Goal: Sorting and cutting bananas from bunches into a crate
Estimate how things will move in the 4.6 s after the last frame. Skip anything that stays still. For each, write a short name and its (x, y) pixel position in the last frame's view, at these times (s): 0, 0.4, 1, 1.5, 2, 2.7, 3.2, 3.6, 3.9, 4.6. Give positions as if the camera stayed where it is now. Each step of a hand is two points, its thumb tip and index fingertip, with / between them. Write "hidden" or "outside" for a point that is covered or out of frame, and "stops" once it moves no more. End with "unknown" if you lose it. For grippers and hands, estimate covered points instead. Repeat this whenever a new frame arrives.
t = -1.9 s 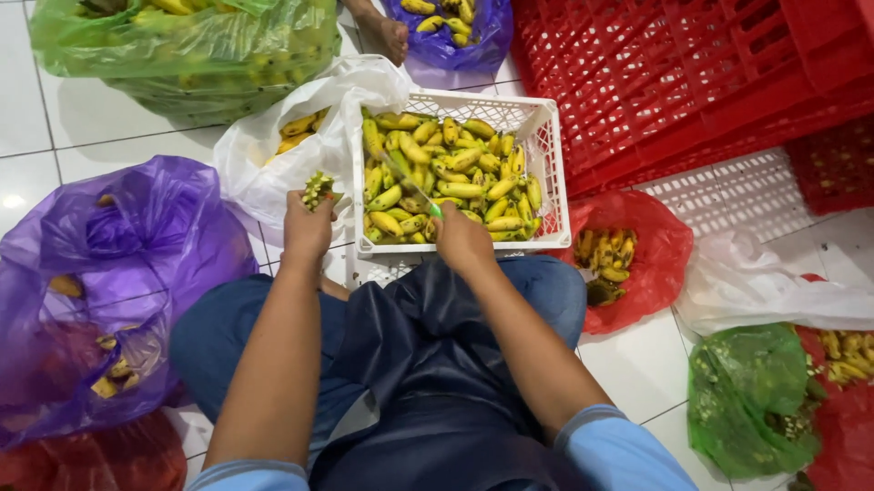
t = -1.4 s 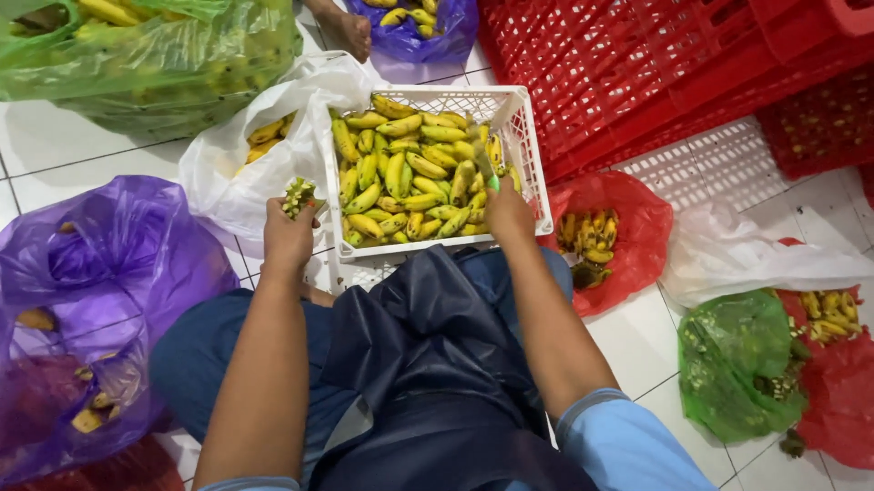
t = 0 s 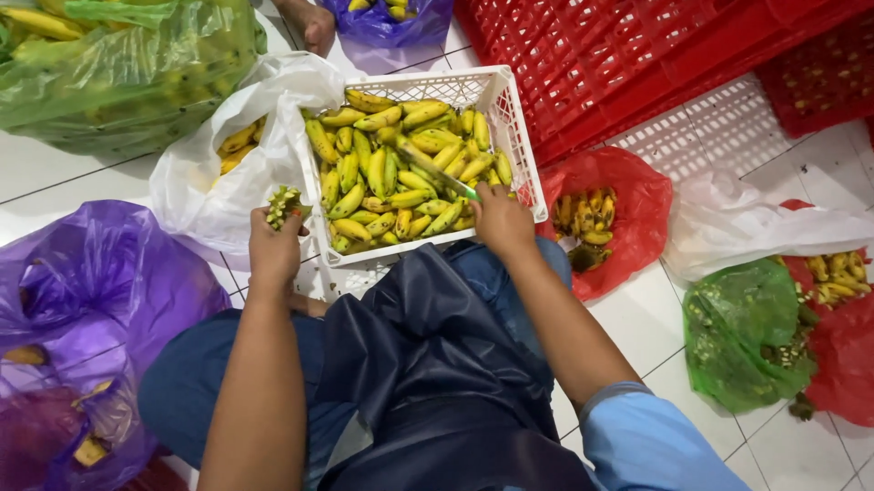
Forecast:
green-handled knife: (440, 175) (510, 147) (492, 166) (477, 182) stops
cut banana stalk: (283, 207) (287, 204) (289, 193) (300, 187) (315, 184) (80, 325) outside outside hidden hidden
large purple plastic bag: (93, 334) (93, 334) (93, 334) (93, 334) (93, 334) (93, 334) (93, 334) (93, 334) (93, 334) (63, 331)
left hand: (295, 216)/(282, 209) (301, 213)/(287, 208) (304, 203)/(292, 199) (320, 195)/(309, 190) (324, 192)/(312, 188) (101, 319)/(75, 322) outside outside outside outside
right hand: (473, 202)/(482, 194) (519, 180)/(527, 181) (440, 171)/(439, 142) (357, 117)/(364, 99) (421, 110)/(427, 97) (443, 169)/(443, 154) (419, 190)/(421, 177) (435, 175)/(437, 168) (436, 191)/(434, 177) (429, 195)/(432, 184)

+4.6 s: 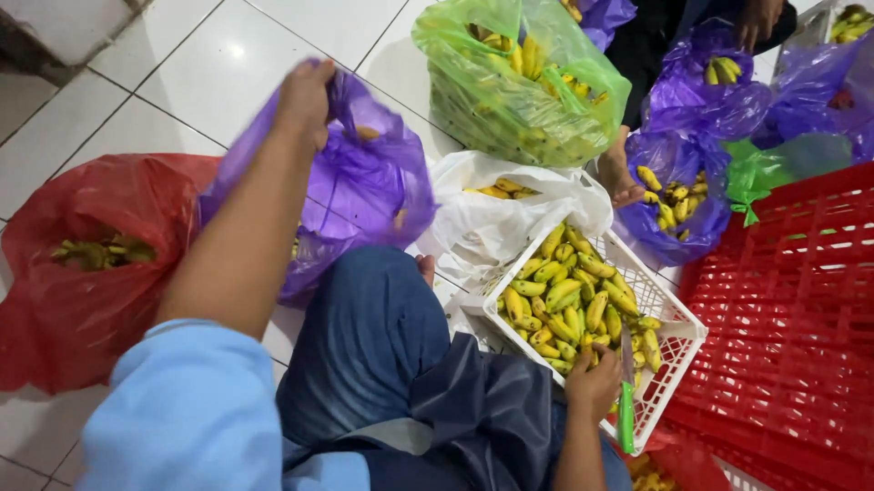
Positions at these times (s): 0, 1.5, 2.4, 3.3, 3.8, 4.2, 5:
large purple plastic bag: (335, 177) (322, 158) (312, 158) (324, 181) stops
small yellow banana: hidden hidden hidden (316, 189) (510, 295) (594, 441) outside
small cluster of ripe bananas: hidden (341, 166) hidden (339, 189) (488, 275) (363, 175) (315, 196)
left hand: (326, 64)/(336, 68) (340, 178)/(342, 162) (380, 167)/(359, 150) (339, 187)/(329, 189) (504, 295)/(498, 272) (383, 189)/(368, 183) unknown
right hand: (586, 354)/(595, 349) (589, 352)/(599, 346) (590, 348)/(600, 342) (593, 343)/(601, 339) (544, 313)/(540, 277) (617, 417)/(610, 400) outside

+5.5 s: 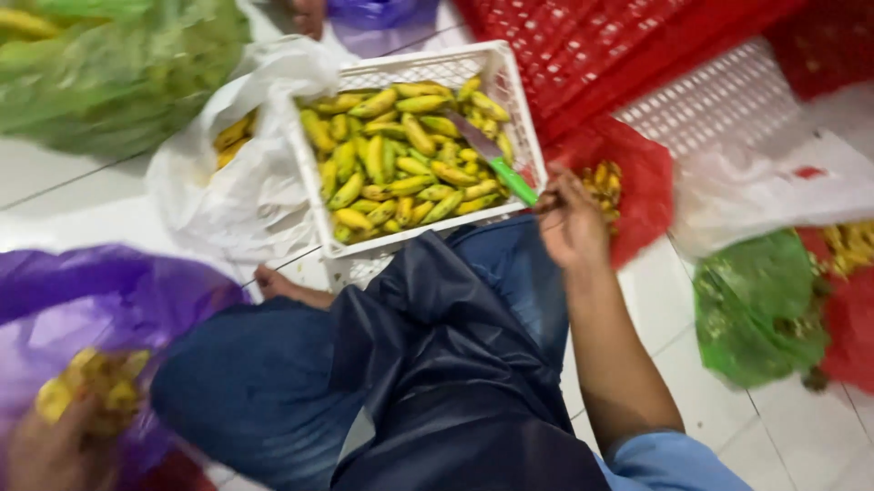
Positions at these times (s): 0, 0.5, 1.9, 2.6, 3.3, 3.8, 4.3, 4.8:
large purple plastic bag: (96, 341) (96, 341) (96, 341) (96, 341) (96, 341) (96, 341) (51, 344) outside
small cluster of ripe bananas: (82, 389) (362, 251) (376, 257) (88, 359) hidden hidden hidden hidden
large bunch of bananas: hidden hidden hidden hidden (125, 371) (105, 380) (107, 359) outside
left hand: (90, 386)/(102, 360) (349, 240)/(357, 228) (368, 267)/(358, 232) (59, 350)/(36, 351) (110, 369)/(118, 361) (152, 334)/(141, 331) (73, 387)/(43, 374) outside
right hand: (562, 181)/(556, 167) (372, 231)/(362, 215) (380, 254)/(369, 240) (392, 191)/(385, 195) (351, 286)/(346, 278) (351, 286)/(345, 280) (355, 283)/(353, 279) (365, 256)/(355, 253)

